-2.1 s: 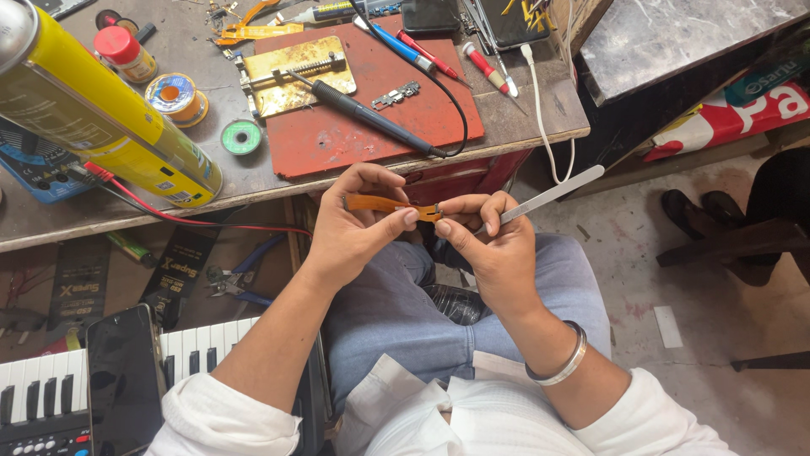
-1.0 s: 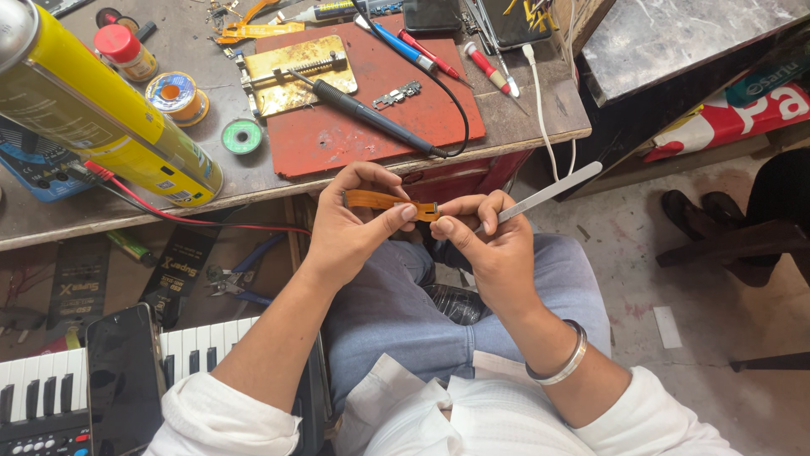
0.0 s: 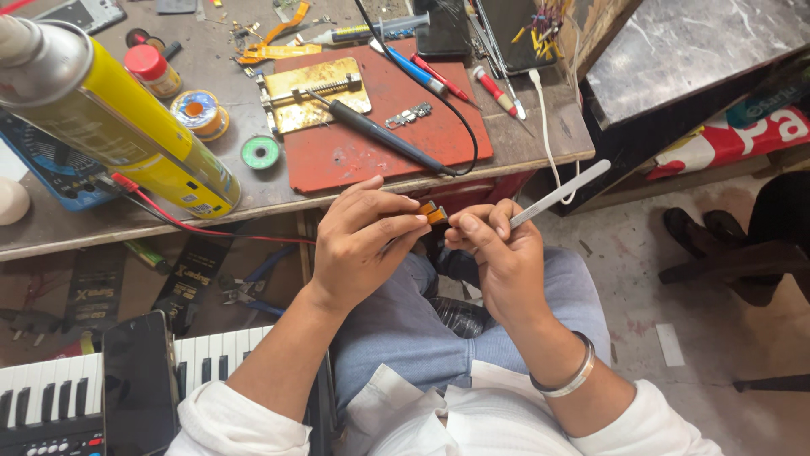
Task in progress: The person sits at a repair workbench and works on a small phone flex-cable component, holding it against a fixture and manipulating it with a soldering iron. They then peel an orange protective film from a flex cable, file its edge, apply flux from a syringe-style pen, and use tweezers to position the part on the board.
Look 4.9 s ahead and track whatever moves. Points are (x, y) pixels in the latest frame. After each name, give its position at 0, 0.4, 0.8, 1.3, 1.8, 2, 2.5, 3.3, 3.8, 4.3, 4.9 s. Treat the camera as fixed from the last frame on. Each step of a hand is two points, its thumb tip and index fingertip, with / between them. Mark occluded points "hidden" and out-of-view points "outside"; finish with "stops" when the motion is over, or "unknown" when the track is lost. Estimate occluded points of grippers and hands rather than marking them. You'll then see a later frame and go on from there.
orange flex cable: (428, 215) (383, 182) (351, 164) (338, 160) (342, 162) (345, 162) (347, 160) (347, 155) (349, 158) (351, 164) (351, 168)
silver metal tweezers: (547, 203) (554, 206) (588, 173) (529, 189) (452, 159) (531, 63) (443, 98) (433, 97) stops
flux syringe with blue label: (370, 30) (370, 30) (370, 30) (370, 30) (370, 30) (370, 30) (370, 30) (362, 30) outside (454, 185) (432, 194)
left hand: (421, 225)/(419, 218) (384, 198)/(379, 190) (350, 181)/(343, 171) (338, 179)/(331, 167) (342, 180)/(336, 169) (344, 178)/(337, 170) (347, 175)/(339, 169) (347, 172)/(340, 166) (349, 171)/(341, 167) (352, 178)/(345, 175) (353, 182)/(349, 177)
right hand: (472, 219)/(497, 232) (499, 220)/(511, 237) (562, 181)/(552, 211) (471, 191)/(512, 197) (428, 178)/(454, 181) (525, 118)/(509, 122) (463, 114)/(465, 99) (385, 35)/(379, 14) (443, 20)/outside (477, 210)/(490, 186) (445, 219)/(454, 197)

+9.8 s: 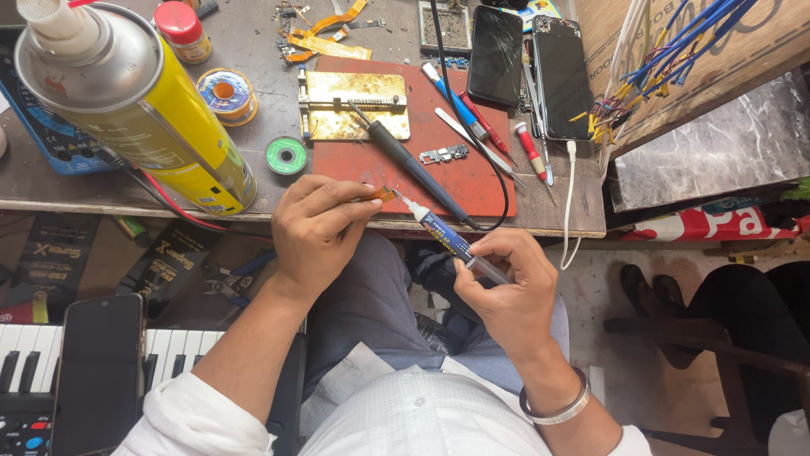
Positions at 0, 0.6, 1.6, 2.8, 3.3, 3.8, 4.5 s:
flux syringe with blue label: (454, 243) (455, 245) (456, 245) (454, 244) (454, 245) (521, 227) (496, 50)
right hand: (461, 262)/(479, 249) (461, 265)/(480, 251) (464, 265)/(481, 253) (459, 263)/(477, 248) (460, 265)/(476, 251) (533, 249)/(547, 233) (495, 59)/(508, 48)

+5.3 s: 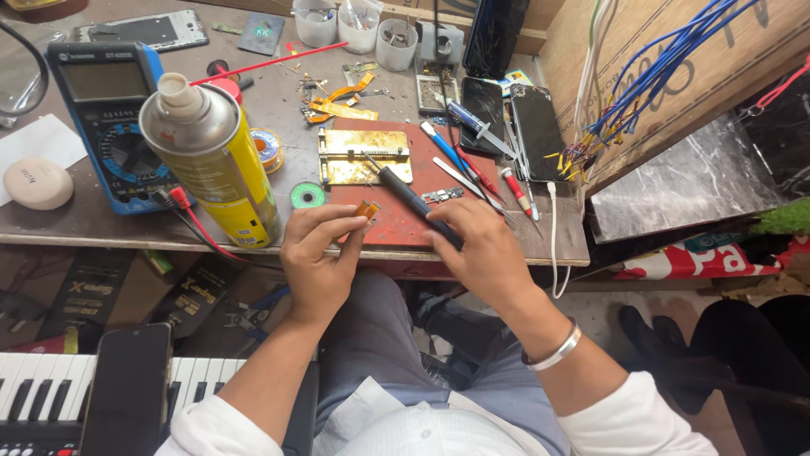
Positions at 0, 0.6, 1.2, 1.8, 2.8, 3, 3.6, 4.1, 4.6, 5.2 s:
silver metal tweezers: (466, 185) (466, 185) (468, 184) (457, 179) (473, 218) (472, 218) (458, 227) (441, 225) (438, 227) (431, 228)
dark-handled soldering iron: (414, 203) (428, 213) (419, 215) stops
right hand: (429, 234)/(432, 215) (464, 228)/(463, 214) (487, 204)/(489, 197) (471, 192)/(475, 183) (483, 245)/(476, 207) (479, 247)/(468, 209) (439, 235)/(447, 218) (426, 231)/(428, 215) (421, 226)/(428, 216) (417, 228)/(422, 218)

